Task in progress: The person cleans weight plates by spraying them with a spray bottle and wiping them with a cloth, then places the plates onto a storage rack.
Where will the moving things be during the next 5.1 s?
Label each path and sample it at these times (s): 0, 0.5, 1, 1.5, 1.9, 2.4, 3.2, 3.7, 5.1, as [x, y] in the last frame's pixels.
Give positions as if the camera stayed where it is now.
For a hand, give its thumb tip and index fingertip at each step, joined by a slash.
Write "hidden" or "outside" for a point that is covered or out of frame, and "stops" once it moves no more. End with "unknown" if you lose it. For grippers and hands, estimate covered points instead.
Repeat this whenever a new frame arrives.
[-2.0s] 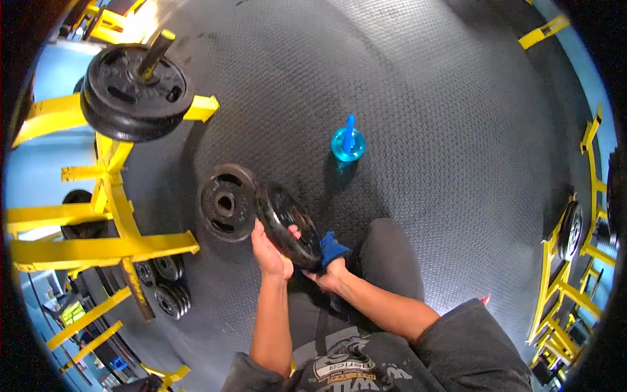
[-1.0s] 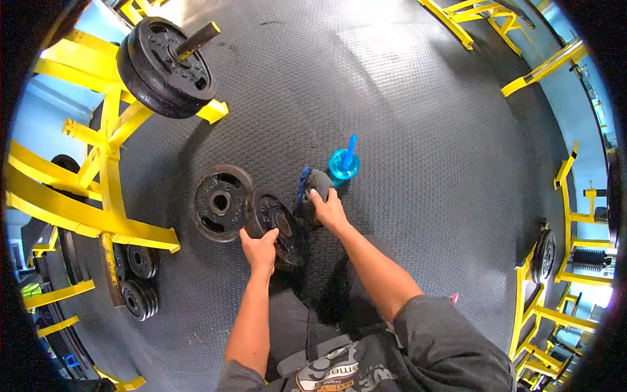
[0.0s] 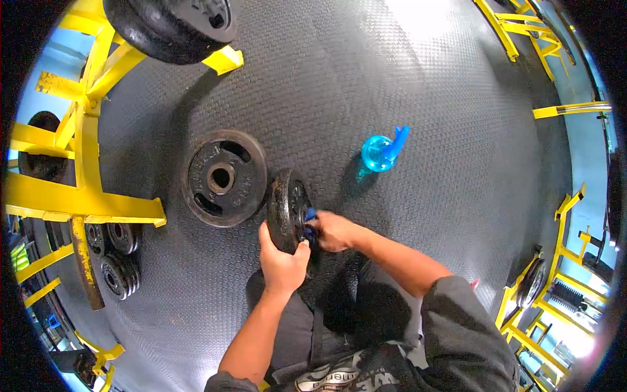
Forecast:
black weight plate: [291, 218] [300, 218] [302, 207] [322, 196] [331, 186] [317, 209] hidden hidden hidden
blue and gray cloth: [312, 223] [318, 260] [338, 173] stops
left hand: [303, 243]/[273, 218] [308, 242]/[285, 213] [310, 232]/[289, 209] [338, 227]/[312, 207] [317, 214]/[299, 208] [337, 226]/[318, 224] unknown
right hand: [315, 238]/[298, 229] [327, 247]/[306, 234] [309, 205]/[332, 176] [338, 233]/[357, 192] [383, 197]/[389, 191] [366, 286]/[370, 276] unknown

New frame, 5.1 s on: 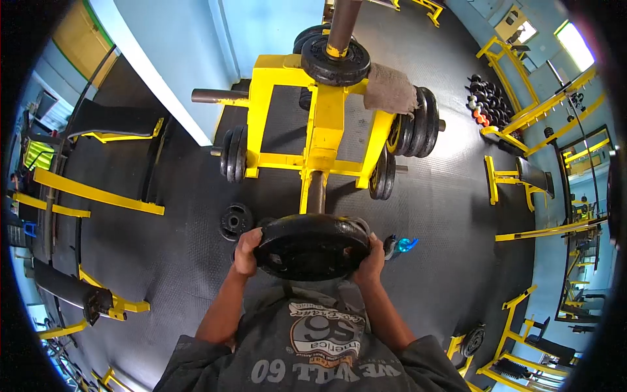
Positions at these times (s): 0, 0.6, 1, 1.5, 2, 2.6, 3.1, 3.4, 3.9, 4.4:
black weight plate: [312, 248] [314, 246] [315, 236] [321, 191] [314, 181] [326, 181] hidden hidden hidden hidden
black weight plate: [359, 223] [359, 223] [359, 223] [359, 223] [359, 223] [359, 223] [359, 223] [350, 236] stops
left hand: [257, 235]/[274, 230] [271, 228]/[279, 236] [273, 220]/[280, 227] [282, 173]/[287, 182] [266, 161]/[273, 157] [390, 273]/[384, 260] [369, 262]/[361, 251] [346, 257]/[346, 247] [343, 254]/[343, 249] [345, 250]/[345, 249]
right hand: [373, 236]/[358, 234] [374, 247]/[360, 244] [374, 236]/[359, 234] [371, 192]/[359, 191] [364, 180]/[352, 179] [400, 274]/[400, 276] [396, 260]/[398, 258] [376, 248]/[387, 240] [373, 250]/[387, 240] [372, 246]/[383, 237]

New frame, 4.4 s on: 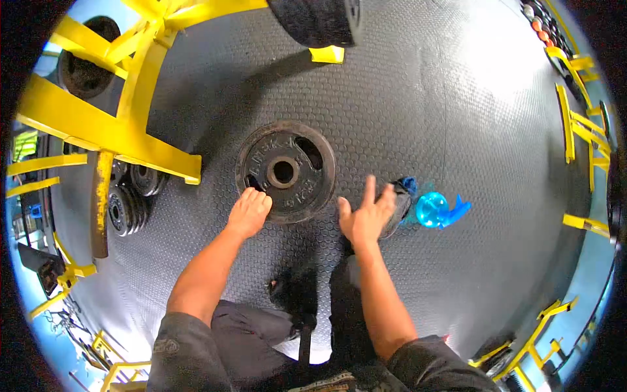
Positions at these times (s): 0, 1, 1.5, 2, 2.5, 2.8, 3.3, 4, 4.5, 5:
black weight plate: [284, 171] [308, 292] [326, 258] [341, 234] [326, 231] [321, 236] [320, 239] [320, 247] [317, 259] [314, 262]
blue spray bottle: [435, 210] [435, 210] [435, 210] [436, 209] [355, 291] [325, 311] [338, 305] [432, 228] [439, 234] [439, 234]
left hand: [264, 208]/[264, 208] [305, 331]/[299, 313] [319, 288]/[306, 270] [332, 259]/[317, 244] [325, 237]/[305, 213] [336, 248]/[310, 218] [336, 252]/[308, 223] [336, 251]/[309, 228] [315, 275]/[305, 244] [313, 266]/[300, 245]
right hand: [341, 205]/[373, 182] [338, 278]/[333, 275] [368, 268]/[379, 254] [435, 206]/[466, 193] [355, 291]/[359, 256] [321, 309]/[320, 287] [326, 299]/[328, 281] [434, 221]/[458, 211] [421, 276]/[440, 260] [408, 266]/[420, 256]

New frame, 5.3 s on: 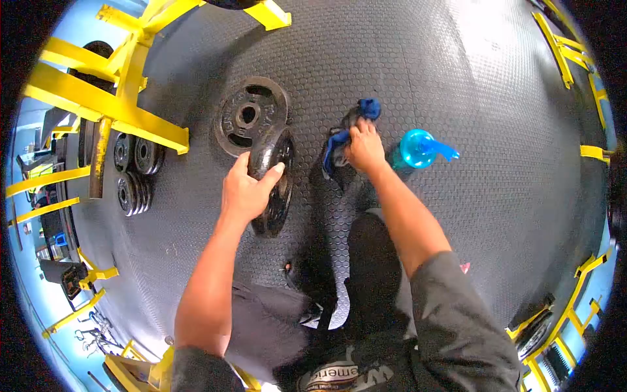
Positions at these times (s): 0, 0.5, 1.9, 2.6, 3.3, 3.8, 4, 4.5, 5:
black weight plate: [272, 181] [257, 175] [257, 174] [254, 173] [252, 170] [254, 172] [258, 175] [269, 167] [259, 168]
blue and gray cloth: [348, 140] [268, 152] [274, 207] [256, 170] [291, 163] [291, 204] [320, 159] [307, 152] [283, 124]
left hand: [278, 168]/[261, 158] [243, 154]/[237, 156] [242, 138]/[238, 147] [238, 138]/[236, 147] [239, 137]/[235, 148] [257, 148]/[243, 150] [255, 154]/[244, 152] [266, 180]/[255, 149] [238, 137]/[267, 146]
right hand: [344, 144]/[350, 131] [267, 160]/[274, 147] [272, 212]/[277, 199] [255, 177]/[254, 158] [288, 190]/[274, 177] [307, 181]/[280, 172] [324, 161]/[308, 130] [308, 133]/[300, 137] [273, 155]/[272, 144]

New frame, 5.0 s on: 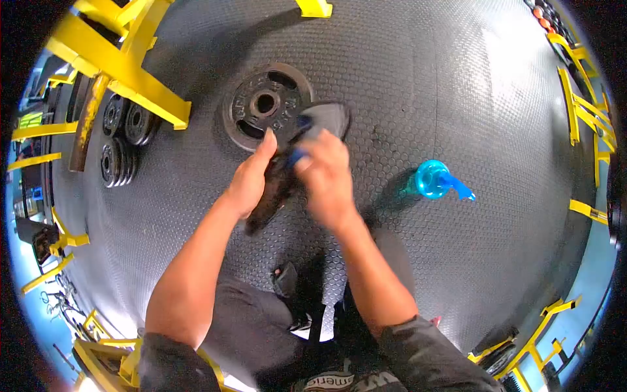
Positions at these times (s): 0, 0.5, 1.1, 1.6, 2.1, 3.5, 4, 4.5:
black weight plate: [284, 176] [292, 188] [288, 222] [308, 225] [305, 204] [278, 197] stops
blue and gray cloth: [315, 129] [266, 241] [321, 225] [359, 207] [345, 230] [299, 166] [303, 197] [302, 213]
left hand: [269, 136]/[294, 150] [312, 179]/[312, 165] [295, 268]/[299, 226] [293, 254]/[322, 226] [301, 207]/[286, 143] [277, 173]/[260, 142] [287, 172]/[266, 139] [283, 173]/[267, 134]
right hand: [304, 165]/[303, 151] [257, 268]/[249, 256] [326, 198]/[319, 198] [351, 211]/[343, 198] [321, 248]/[329, 218] [289, 171]/[291, 163] [301, 190]/[299, 182] [296, 213]/[300, 198]

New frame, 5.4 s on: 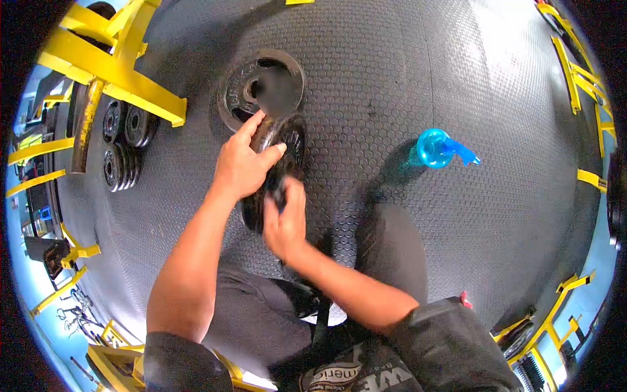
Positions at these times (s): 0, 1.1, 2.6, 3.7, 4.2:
blue and gray cloth: [277, 194] [296, 159] [345, 146] [345, 146] hidden
left hand: [279, 147]/[261, 112] [276, 144]/[259, 111] [274, 180]/[252, 170] unknown
right hand: [272, 197]/[284, 176] [294, 188]/[287, 164] [255, 345]/[277, 303] unknown

